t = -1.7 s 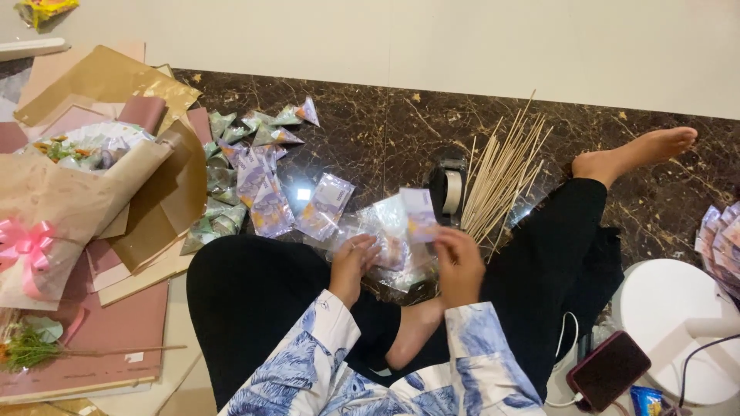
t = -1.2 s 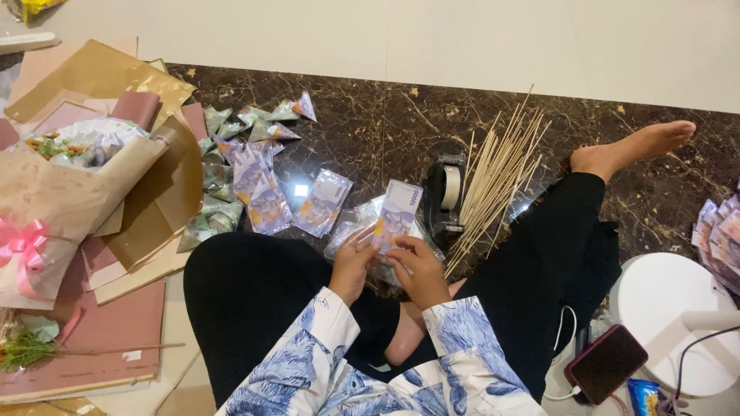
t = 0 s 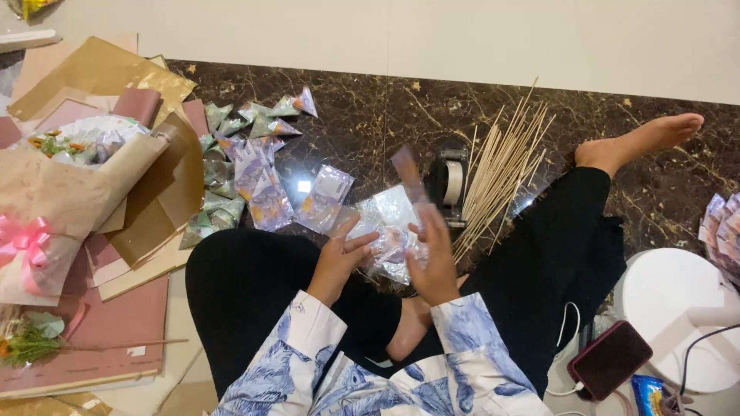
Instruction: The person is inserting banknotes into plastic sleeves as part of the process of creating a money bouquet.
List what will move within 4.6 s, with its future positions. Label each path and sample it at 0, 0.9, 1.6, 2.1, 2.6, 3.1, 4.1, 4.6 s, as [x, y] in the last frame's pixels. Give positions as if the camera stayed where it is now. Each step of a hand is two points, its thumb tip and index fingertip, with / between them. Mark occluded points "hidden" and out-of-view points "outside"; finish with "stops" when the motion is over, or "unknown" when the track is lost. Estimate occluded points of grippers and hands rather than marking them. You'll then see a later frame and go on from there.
purple 10000 banknote: [412, 185] [402, 208] [406, 210] [414, 235] [398, 230] [397, 240] [378, 241] [375, 242]
clear plastic sleeve: [361, 225] [368, 228] [343, 236] [333, 238] [328, 236] [328, 237] [349, 238] [349, 240]
left hand: [369, 249]/[357, 218] [357, 235]/[344, 217] [370, 240]/[366, 231] [359, 232]/[358, 228] [354, 230]/[353, 224] [361, 233]/[356, 223] [384, 239]/[371, 240] [385, 241]/[371, 230]
right hand: [408, 245]/[424, 206] [403, 250]/[424, 218] [414, 241]/[421, 217] [442, 242]/[464, 213] [424, 242]/[431, 237] [424, 248]/[431, 238] [410, 249]/[417, 239] [399, 249]/[406, 239]

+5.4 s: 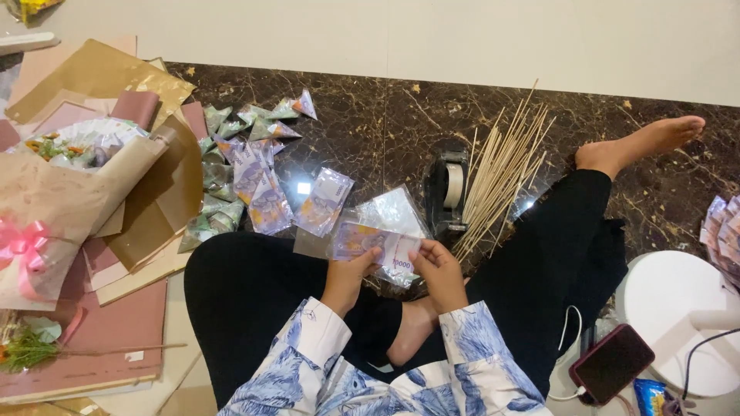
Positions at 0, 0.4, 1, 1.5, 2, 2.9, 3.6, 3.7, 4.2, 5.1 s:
clear plastic sleeve: [349, 245] [348, 246] [351, 242] [358, 243] [367, 242] [367, 247] stops
left hand: [382, 248]/[368, 234] [385, 250]/[373, 234] [386, 251]/[379, 242] [378, 244]/[373, 254] [385, 242]/[381, 248] [384, 248]/[376, 250] [389, 252]/[383, 245] [394, 253]/[387, 246] [389, 248]/[383, 243] [386, 252]/[373, 235]
right hand: [406, 253]/[411, 243] [407, 256]/[411, 247] [405, 259]/[406, 250] [408, 258]/[410, 245] [403, 260]/[413, 245] [410, 253]/[417, 254] [404, 259]/[419, 234] [398, 263]/[403, 247] stops

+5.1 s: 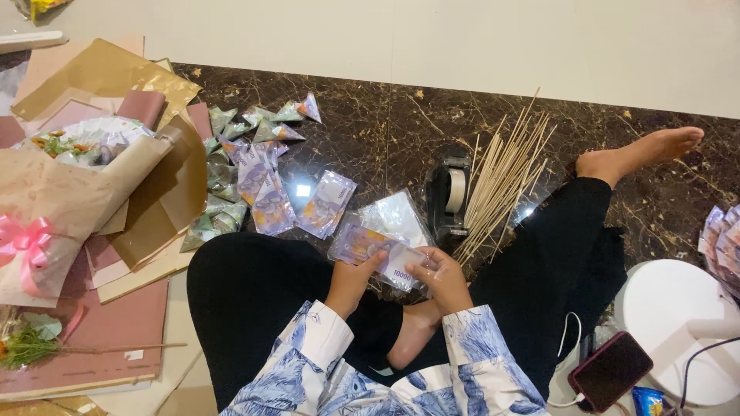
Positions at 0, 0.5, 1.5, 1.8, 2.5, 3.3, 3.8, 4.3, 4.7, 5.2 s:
purple 10000 banknote: [377, 253] [377, 253] [365, 246] [370, 246] [414, 242] [404, 238] [409, 240] [411, 257] [407, 277] [405, 275]
clear plastic sleeve: [375, 252] [376, 253] [365, 246] [370, 246] [414, 242] [404, 238] [409, 240] [411, 257] [407, 277] [405, 275]
left hand: [389, 253]/[377, 237] [388, 255]/[376, 237] [373, 240]/[364, 234] [380, 241]/[369, 233] [389, 256]/[387, 255] [384, 254]/[375, 227] [385, 259]/[382, 234] [390, 270]/[391, 243] [390, 282]/[394, 259] [386, 280]/[391, 259]
right hand: [401, 268]/[411, 251] [403, 267]/[414, 253] [450, 240]/[417, 240] [414, 259]/[415, 250] [389, 267]/[390, 255] [406, 252]/[418, 258] [403, 256]/[420, 258] [465, 223]/[468, 220] [460, 226]/[468, 219] [457, 225]/[474, 225]

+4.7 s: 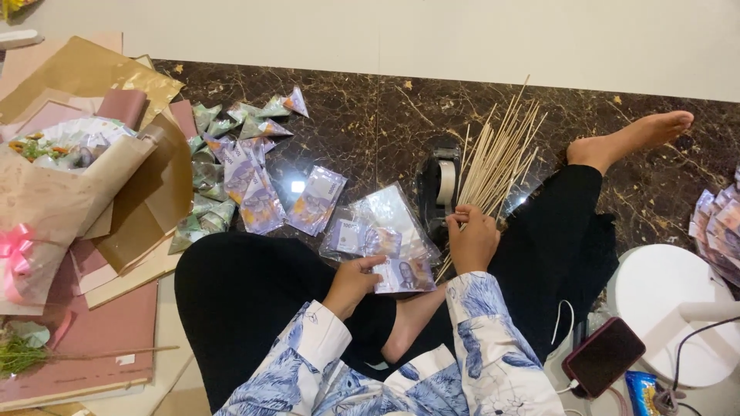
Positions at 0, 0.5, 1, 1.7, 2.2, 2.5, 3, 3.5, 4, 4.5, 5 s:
purple 10000 banknote: [399, 274] [397, 272] [399, 264] [399, 258] [401, 252] [398, 246] [398, 233] [397, 230] [397, 228] [389, 229] [408, 237]
clear plastic sleeve: [399, 274] [397, 272] [399, 264] [399, 258] [401, 252] [398, 246] [398, 233] [397, 230] [397, 228] [389, 229] [408, 237]
left hand: [381, 279]/[385, 256] [378, 278]/[382, 256] [379, 271]/[383, 247] [379, 269]/[383, 242] [380, 265]/[380, 236] [376, 262]/[375, 234] [380, 259]/[375, 230] [385, 260]/[377, 232] [385, 261]/[377, 232] [381, 259]/[372, 231] [389, 264]/[382, 235]
right hand: [450, 220]/[458, 213] [447, 220]/[465, 219] [447, 232]/[465, 226] [450, 234]/[463, 228] [448, 237]/[452, 232] [426, 237]/[431, 232] [399, 245]/[403, 239] [393, 246]/[407, 236] [389, 247]/[404, 236] [389, 252]/[396, 240] [390, 239]/[390, 245]

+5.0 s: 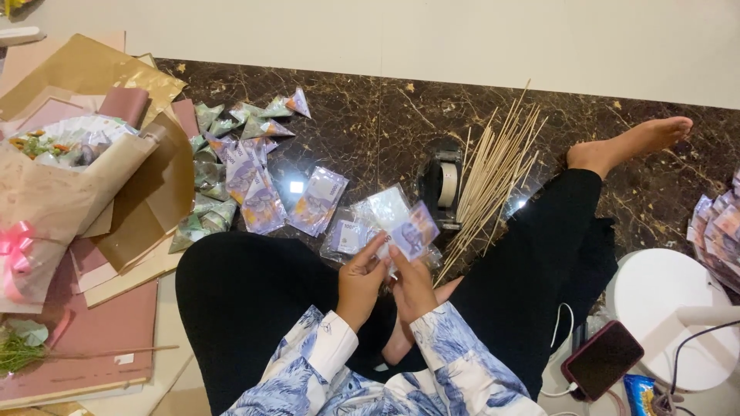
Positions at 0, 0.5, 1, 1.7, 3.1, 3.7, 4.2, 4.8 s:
purple 10000 banknote: [408, 237] [422, 239] [421, 242] [397, 232] [316, 197] stops
clear plastic sleeve: [408, 237] [422, 239] [421, 242] [397, 232] [316, 197] stops
purple 10000 banknote: [355, 237] [355, 237] [355, 237] [355, 237] [355, 237] [355, 237] [361, 235] [374, 226]
left hand: [390, 263]/[382, 234] [392, 265]/[389, 237] [391, 266]/[388, 237] [378, 255]/[368, 226] [299, 199]/[298, 193] [263, 175]/[242, 183] [308, 191]/[307, 183] [362, 239]/[350, 214]
right hand: [391, 238]/[390, 244] [397, 239]/[396, 238] [405, 239]/[408, 236] [386, 259]/[380, 237] [386, 218]/[386, 213] [384, 222]/[383, 214] [381, 227]/[378, 218] [379, 246]/[400, 217]

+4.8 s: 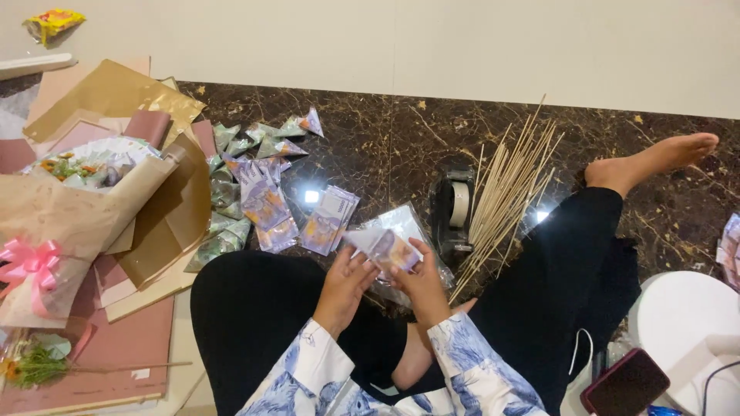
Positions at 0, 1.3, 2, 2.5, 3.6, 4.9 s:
purple 10000 banknote: [385, 250] [384, 283] [379, 281] [382, 285] [390, 268] [374, 288]
left hand: [373, 263]/[362, 236] [378, 289]/[378, 262] [377, 285]/[382, 254] [384, 286]/[397, 272] [370, 269]/[376, 259] [355, 259]/[355, 257]
right hand: [391, 271]/[411, 240] [391, 280]/[388, 276] [403, 271]/[404, 262] [406, 269]/[403, 262] [419, 262]/[417, 261] [389, 280]/[370, 267]

